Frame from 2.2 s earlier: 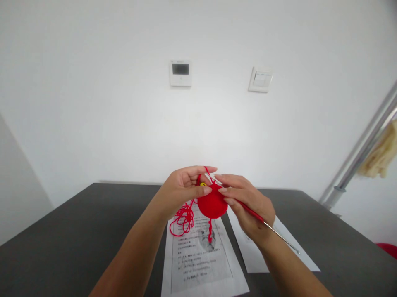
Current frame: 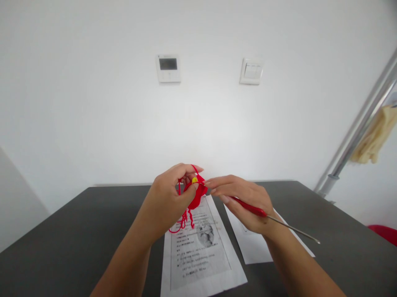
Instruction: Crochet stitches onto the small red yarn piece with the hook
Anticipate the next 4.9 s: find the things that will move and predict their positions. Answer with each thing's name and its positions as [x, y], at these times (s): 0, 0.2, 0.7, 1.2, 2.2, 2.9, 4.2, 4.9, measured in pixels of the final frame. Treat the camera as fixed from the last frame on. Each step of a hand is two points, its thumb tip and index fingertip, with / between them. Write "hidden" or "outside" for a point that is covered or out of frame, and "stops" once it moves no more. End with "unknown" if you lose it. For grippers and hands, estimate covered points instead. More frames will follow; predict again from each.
small red crocheted piece with yellow stitch marker: [197, 194] [198, 192] [206, 193] [202, 187] [202, 196] [203, 183] [182, 204] [182, 207]
metal crochet hook with red handle: [251, 208] [244, 212] [239, 206] [226, 195] [244, 203] [224, 203] [257, 198] [260, 202]
left hand: [197, 181]/[203, 174] [196, 183]/[205, 174] [210, 181]/[204, 166] [201, 175]/[202, 162] [205, 186]/[207, 174] [207, 176]/[207, 160] [194, 195]/[205, 183] [194, 198]/[204, 191]
right hand: [221, 197]/[208, 199] [217, 198]/[203, 198] [216, 197]/[209, 190] [210, 183]/[203, 182] [218, 194]/[210, 191] [208, 189]/[204, 182] [229, 196]/[225, 194] [232, 204]/[225, 203]

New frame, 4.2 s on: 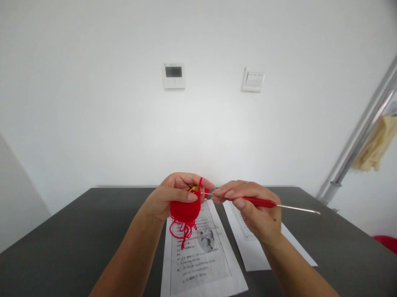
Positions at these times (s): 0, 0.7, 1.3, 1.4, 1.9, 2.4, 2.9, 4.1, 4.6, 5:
small red crocheted piece with yellow stitch marker: [185, 207] [185, 209] [201, 207] [200, 207] [207, 213] [207, 203] [205, 203] [208, 207] stops
metal crochet hook with red handle: [258, 202] [261, 206] [258, 206] [252, 219] [247, 220] [251, 204] [250, 205] [255, 192] [256, 193] [260, 195]
left hand: [198, 198]/[208, 187] [198, 201]/[207, 195] [210, 199]/[202, 196] [211, 199]/[203, 197] [219, 208]/[213, 200] [214, 193]/[213, 191] [211, 193]/[211, 181] [213, 197]/[213, 186] [212, 202]/[213, 189] [214, 202]/[214, 193]
right hand: [232, 200]/[228, 198] [234, 208]/[228, 207] [230, 201]/[224, 199] [224, 208]/[217, 208] [221, 205]/[212, 202] [222, 197]/[218, 195] [222, 198]/[218, 195] [235, 192]/[230, 192] [237, 196]/[233, 195] [239, 197]/[235, 201]

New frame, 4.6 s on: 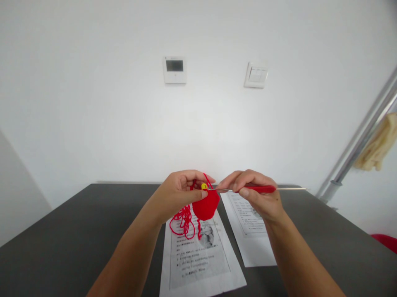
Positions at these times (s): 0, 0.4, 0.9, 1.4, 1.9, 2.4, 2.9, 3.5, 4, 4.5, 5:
small red crocheted piece with yellow stitch marker: [205, 204] [206, 205] [205, 197] [205, 193] [208, 185] [200, 185] [209, 194] [204, 188] [210, 194] [197, 199] [179, 199]
metal crochet hook with red handle: [257, 189] [262, 191] [261, 199] [235, 207] [229, 208] [244, 187] [246, 201] [246, 200] [236, 210] [243, 205] [258, 212]
left hand: [213, 197]/[213, 185] [214, 198]/[214, 189] [210, 188]/[210, 183] [202, 182]/[207, 172] [214, 177]/[212, 165] [199, 171]/[205, 167] [208, 187]/[209, 178] [206, 176]/[209, 162] [218, 184]/[219, 171] [213, 192]/[216, 177] [195, 191]/[210, 177]
right hand: [238, 192]/[234, 191] [240, 193]/[236, 197] [232, 194]/[227, 201] [214, 195]/[206, 195] [215, 187]/[208, 184] [221, 180]/[216, 181] [220, 192]/[211, 188] [220, 188]/[210, 186] [219, 192]/[213, 191] [217, 198]/[209, 196] [227, 207]/[222, 202]

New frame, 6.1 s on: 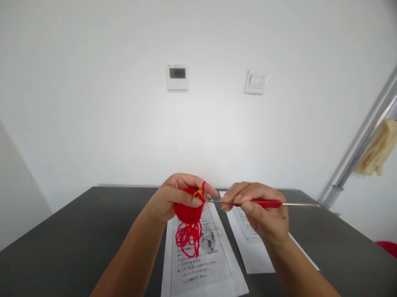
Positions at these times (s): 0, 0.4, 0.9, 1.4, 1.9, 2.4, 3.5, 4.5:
small red crocheted piece with yellow stitch marker: [189, 206] [205, 213] [208, 205] [210, 201] [210, 199] [204, 203] [208, 200] [202, 190]
metal crochet hook with red handle: [263, 203] [263, 201] [257, 223] [248, 214] [258, 198] [252, 189] [242, 211] [239, 194]
left hand: [204, 204]/[210, 192] [215, 207]/[215, 199] [221, 194]/[221, 188] [222, 195]/[222, 186] [215, 187]/[217, 180] [212, 194]/[213, 188] [209, 189]/[211, 178] [202, 176]/[208, 171]
right hand: [242, 206]/[237, 202] [242, 203]/[238, 199] [227, 203]/[221, 203] [223, 201]/[216, 194] [230, 194]/[228, 190] [235, 191]/[231, 188] [219, 201]/[213, 200] [220, 187]/[215, 187]

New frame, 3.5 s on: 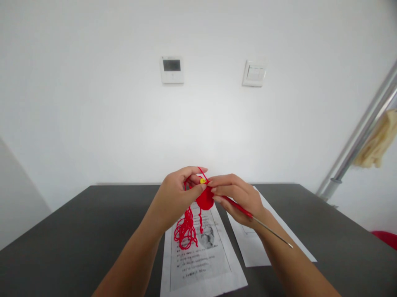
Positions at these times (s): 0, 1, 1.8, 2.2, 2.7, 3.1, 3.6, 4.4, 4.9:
small red crocheted piece with yellow stitch marker: [205, 196] [199, 186] [203, 196] [197, 186] [200, 191] [204, 192] [205, 188] [194, 199] [178, 199]
metal crochet hook with red handle: [239, 207] [236, 190] [248, 202] [252, 203] [256, 202] [250, 208] [228, 206] [242, 199] [252, 200]
left hand: [205, 185]/[208, 174] [199, 172]/[205, 167] [207, 186]/[207, 184] [210, 183]/[210, 169] [209, 177]/[210, 168] [211, 180]/[211, 162] [210, 180]/[208, 157] [208, 190]/[214, 172] [193, 190]/[206, 180]
right hand: [216, 197]/[209, 197] [217, 183]/[211, 183] [221, 196]/[208, 191] [229, 196]/[212, 190] [229, 194]/[215, 192] [224, 196]/[210, 192] [213, 190]/[206, 184] [216, 196]/[212, 193] [225, 197]/[223, 195]

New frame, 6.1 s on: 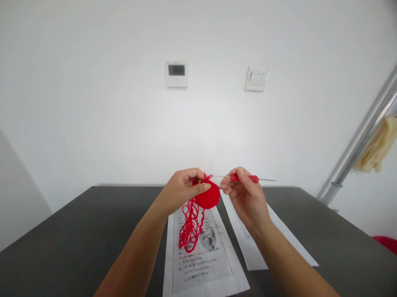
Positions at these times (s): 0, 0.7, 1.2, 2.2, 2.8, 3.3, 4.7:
small red crocheted piece with yellow stitch marker: [207, 195] [202, 188] [207, 191] [240, 170] [225, 179] [210, 187] [206, 190]
metal crochet hook with red handle: [244, 178] [212, 210] [217, 215] stops
loose tangle of red yarn: [190, 229] [199, 227] [203, 227] [193, 235] [195, 203] stops
left hand: [214, 186]/[204, 188] [207, 175]/[201, 181] [212, 182]/[212, 186] [205, 220]/[203, 212] [202, 178]/[205, 167] [220, 181]/[211, 176] [219, 189]/[211, 178]
right hand: [236, 169]/[232, 177] [204, 197]/[214, 205] [214, 178]/[216, 183] [244, 158]/[246, 162] [226, 167]/[228, 172] [216, 174]/[217, 180] [216, 169]/[225, 186]

